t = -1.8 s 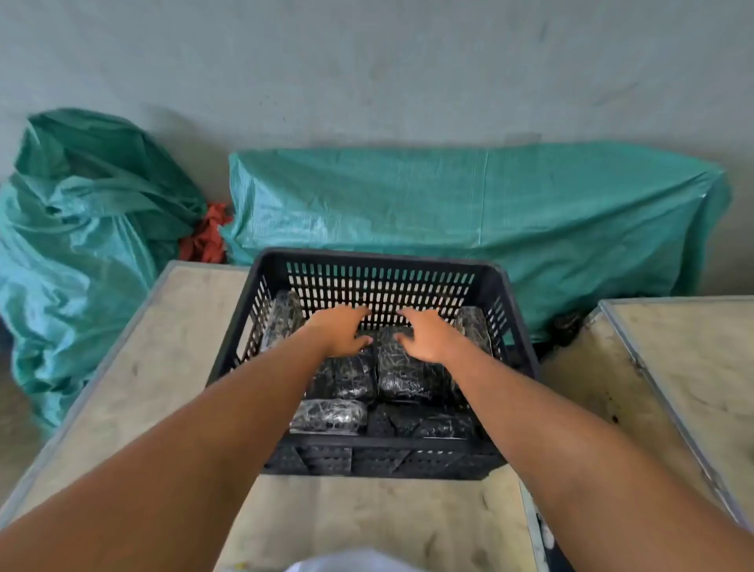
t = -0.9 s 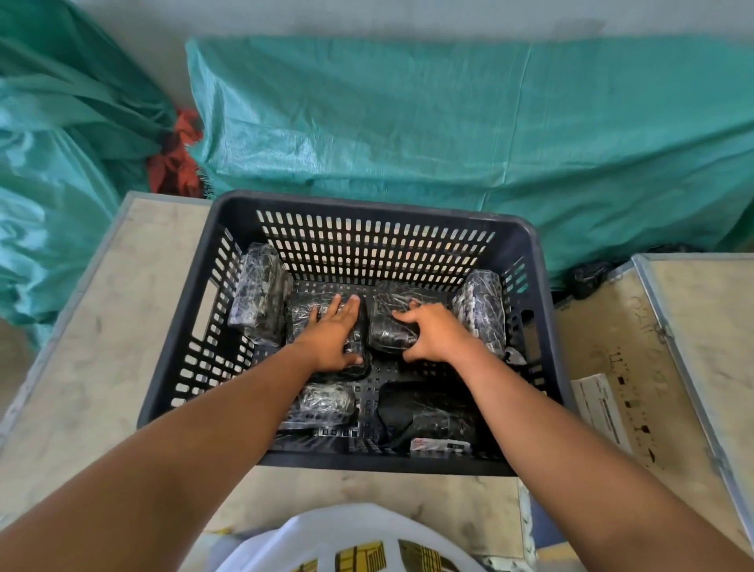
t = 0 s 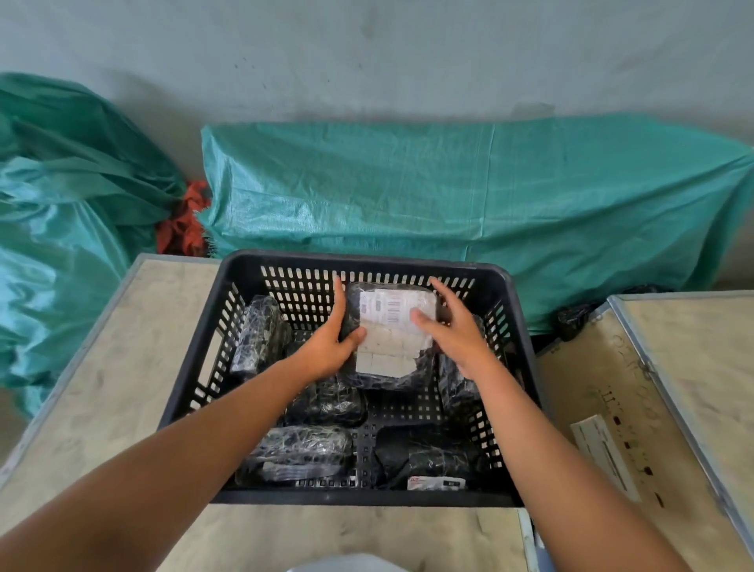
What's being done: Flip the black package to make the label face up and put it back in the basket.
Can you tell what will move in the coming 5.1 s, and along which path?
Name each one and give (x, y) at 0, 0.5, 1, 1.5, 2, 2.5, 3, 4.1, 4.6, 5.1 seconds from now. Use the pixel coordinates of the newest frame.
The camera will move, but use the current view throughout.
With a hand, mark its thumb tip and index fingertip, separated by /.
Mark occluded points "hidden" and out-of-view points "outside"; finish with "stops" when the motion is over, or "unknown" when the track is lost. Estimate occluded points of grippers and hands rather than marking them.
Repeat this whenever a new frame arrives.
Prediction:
black wrapped package with label: (391, 335) (401, 347) (403, 347) (405, 351) (414, 381) (414, 381) (414, 381) (414, 381) hidden hidden
black wrapped package with label: (458, 377) (458, 377) (458, 377) (458, 377) (446, 350) (459, 324) (451, 322) (410, 346) (406, 349) (409, 410)
left hand: (366, 330)/(340, 276) (381, 371)/(373, 314) (383, 388)/(384, 352) (384, 385)/(379, 350) (385, 388)/(378, 357) (438, 392)/(427, 307) (428, 359)/(456, 315) (381, 354)/(386, 317) (376, 356)/(381, 321) (401, 395)/(407, 367)
right hand: (407, 312)/(429, 277) (397, 373)/(415, 301) (405, 385)/(413, 331) (421, 340)/(434, 304) (427, 355)/(445, 315) (449, 304)/(469, 266) (452, 281)/(467, 260) (405, 379)/(428, 328) (413, 401)/(425, 332) (448, 431)/(426, 388)

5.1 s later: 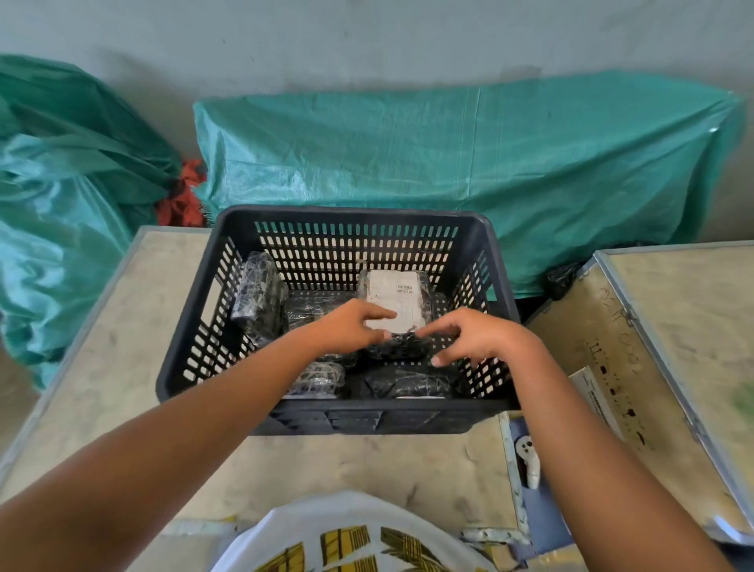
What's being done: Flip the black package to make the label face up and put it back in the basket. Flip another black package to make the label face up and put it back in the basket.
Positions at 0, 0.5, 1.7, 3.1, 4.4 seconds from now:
large black package with label: (406, 383) (409, 370) (404, 260) (393, 287) (389, 289)
black wrapped package with label: (313, 318) (313, 318) (313, 318) (313, 318) (294, 314)
left hand: (390, 335)/(396, 313) (383, 393)/(398, 347) (385, 246)/(373, 174) (357, 286)/(352, 258) (214, 310)/(201, 262)
right hand: (433, 364)/(414, 330) (427, 371)/(413, 345) (431, 267)/(475, 188) (402, 307)/(425, 272) (307, 336)/(294, 305)

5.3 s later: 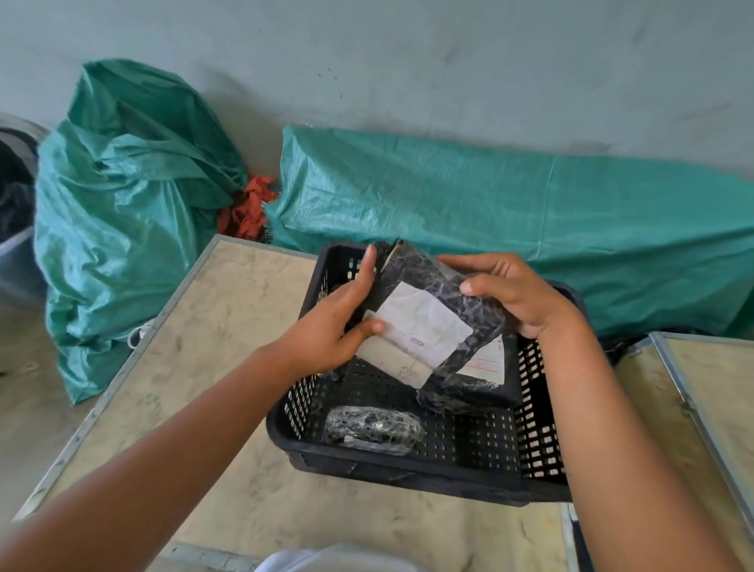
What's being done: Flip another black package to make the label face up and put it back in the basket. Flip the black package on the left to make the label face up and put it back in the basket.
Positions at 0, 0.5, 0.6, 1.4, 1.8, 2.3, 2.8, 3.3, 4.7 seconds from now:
black wrapped package with label: (422, 318) (411, 301) (411, 305) (397, 329) (393, 354) (391, 355) (385, 360) (383, 380) (383, 380)
black wrapped package with label: (336, 319) (336, 319) (336, 319) (336, 319) (336, 319) (336, 319) (341, 305) (323, 325) (429, 315)
left hand: (388, 315)/(370, 243) (382, 298)/(372, 255) (381, 306)/(370, 264) (380, 362)/(380, 306) (365, 379)/(378, 337) (369, 357)/(363, 340) (378, 334)/(383, 291) (316, 350)/(306, 303) (403, 291)/(375, 238)
right hand: (458, 291)/(437, 261) (425, 323)/(439, 270) (425, 326)/(439, 272) (396, 360)/(410, 306) (395, 389)/(401, 354) unknown

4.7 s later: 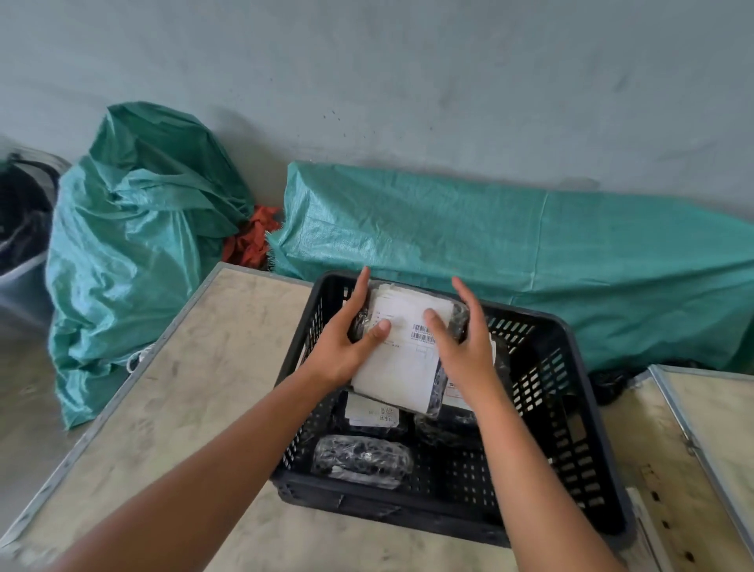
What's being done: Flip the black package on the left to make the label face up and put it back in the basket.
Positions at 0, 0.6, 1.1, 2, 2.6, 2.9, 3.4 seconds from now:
black wrapped package with label: (404, 344) (382, 370) (382, 363) (386, 400) (399, 413) stops
black wrapped package with label: (363, 460) (363, 460) (363, 460) (363, 460) (373, 454) (390, 426) (399, 355)
left hand: (389, 320)/(365, 269) (369, 358)/(354, 323) (368, 359)/(358, 334) (372, 378)/(377, 343) (335, 468)/(356, 444) (362, 429)/(382, 385) (378, 336)/(361, 273)
right hand: (427, 309)/(447, 277) (386, 359)/(415, 339) (386, 362)/(414, 345) (409, 378)/(410, 355) (389, 484)/(380, 441) (412, 429)/(405, 398) (443, 340)/(454, 297)

